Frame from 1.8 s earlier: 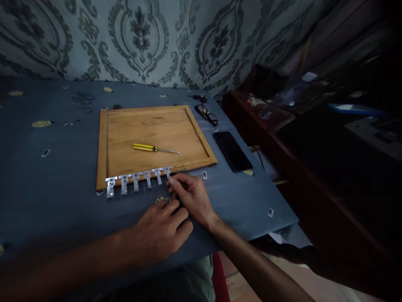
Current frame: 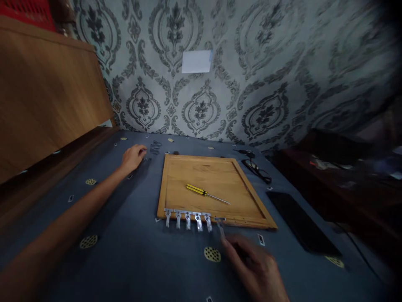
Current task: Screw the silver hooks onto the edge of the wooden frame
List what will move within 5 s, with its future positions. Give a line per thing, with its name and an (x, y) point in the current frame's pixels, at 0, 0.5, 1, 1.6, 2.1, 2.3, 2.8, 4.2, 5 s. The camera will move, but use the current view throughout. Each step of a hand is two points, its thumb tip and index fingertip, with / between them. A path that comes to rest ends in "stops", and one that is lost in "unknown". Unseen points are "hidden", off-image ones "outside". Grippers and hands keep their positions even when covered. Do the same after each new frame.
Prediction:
silver metal hook: (220, 226) (142, 228) stops
silver metal hook: hidden hidden (172, 165) (212, 236) (233, 228) (234, 228) (232, 232) (229, 223) (229, 223)
right hand: (221, 238)/(217, 247) (141, 244)/(141, 248) (186, 214)/(180, 206) (214, 247)/(212, 253) (233, 235)/(232, 244) (232, 235)/(233, 242) (230, 241)/(231, 251) (228, 229)/(229, 240) (228, 229)/(230, 240)

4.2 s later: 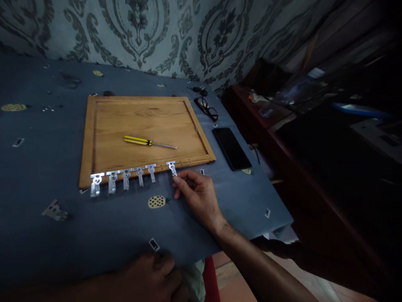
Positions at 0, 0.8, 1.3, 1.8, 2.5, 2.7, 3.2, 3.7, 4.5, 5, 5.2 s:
silver metal hook: (172, 168) (172, 168) (164, 170) (162, 170) stops
left hand: (177, 295)/(176, 286) (179, 295)/(175, 292) (174, 295)/(169, 294) (173, 298)/(172, 293) (175, 296)/(172, 292) (175, 292)/(170, 291) (175, 294)/(173, 289) (177, 297)/(174, 290) (178, 293)/(172, 288) (180, 299)/(172, 293) outside/(171, 294)
right hand: (170, 175)/(173, 183) (170, 175)/(174, 183) (158, 177)/(166, 186) (156, 177)/(164, 186) (157, 178)/(164, 186) (156, 177)/(164, 186) (156, 178)/(164, 185) (157, 177)/(164, 185) (160, 177)/(163, 186) (159, 178)/(163, 186) (156, 177)/(162, 185)

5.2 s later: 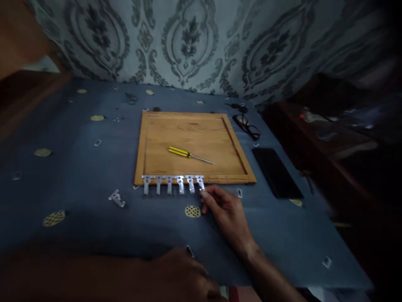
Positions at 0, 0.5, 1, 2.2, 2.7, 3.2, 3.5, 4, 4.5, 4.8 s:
small silver screw: hidden hidden hidden (185, 170) (199, 173) (200, 176) stops
left hand: outside (108, 125)/(106, 127) (111, 136)/(106, 133) (193, 169)/(184, 170) (203, 174)/(199, 173) (203, 175)/(201, 177) (203, 176)/(201, 179) (201, 176)/(199, 181) (205, 176)/(199, 180) (200, 174)/(199, 182)

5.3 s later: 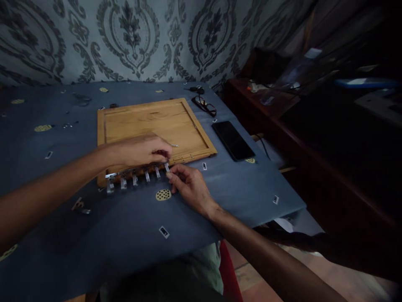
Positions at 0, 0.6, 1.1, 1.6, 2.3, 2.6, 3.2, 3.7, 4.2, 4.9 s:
yellow-handled screwdriver: (175, 146) (175, 146) (175, 146) (175, 146) (145, 140) (132, 123) (140, 138) (143, 139) (145, 140) (152, 142)
left hand: (166, 159)/(166, 164) (165, 161)/(162, 164) (165, 161)/(162, 166) (158, 151)/(161, 153) (139, 139)/(141, 139) (135, 122)/(132, 117) (153, 141)/(146, 138) (155, 139)/(146, 137) (155, 141)/(148, 139) (159, 145)/(152, 138)

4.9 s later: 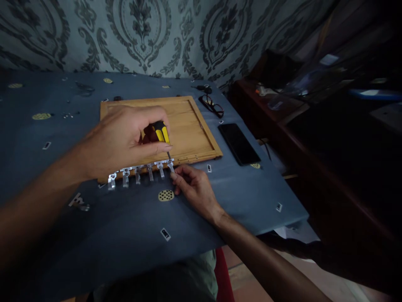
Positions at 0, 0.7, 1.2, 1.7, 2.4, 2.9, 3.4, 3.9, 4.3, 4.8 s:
yellow-handled screwdriver: (166, 141) (168, 140) (170, 139) (176, 140) (170, 143) (168, 145) stops
left hand: (169, 144)/(161, 135) (169, 140)/(166, 135) (170, 135)/(172, 125) (184, 143)/(183, 129) (176, 137)/(176, 131) (174, 131)/(173, 129) (173, 129)/(178, 128) (171, 127)/(172, 124) (172, 126)/(173, 123) (169, 129)/(179, 123)

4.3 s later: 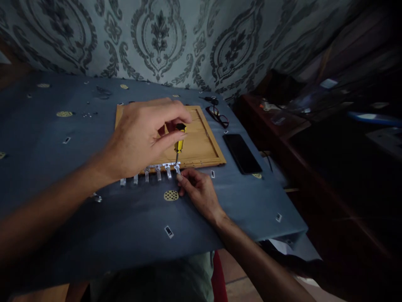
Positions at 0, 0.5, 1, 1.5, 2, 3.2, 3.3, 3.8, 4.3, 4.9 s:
yellow-handled screwdriver: (179, 145) (180, 146) (179, 147) (178, 146) (179, 148) (191, 147) (190, 147) (189, 147) stops
small silver screw: (177, 164) (176, 164) (176, 163) (175, 164) (176, 164) (184, 164) (184, 164) stops
left hand: (188, 131)/(189, 129) (186, 134)/(194, 130) (187, 134)/(190, 131) (186, 134)/(187, 135) (186, 138)/(188, 137) (203, 136)/(204, 140) (206, 134)/(202, 138) (199, 132)/(197, 136) (197, 130)/(199, 131) (194, 133)/(191, 134)

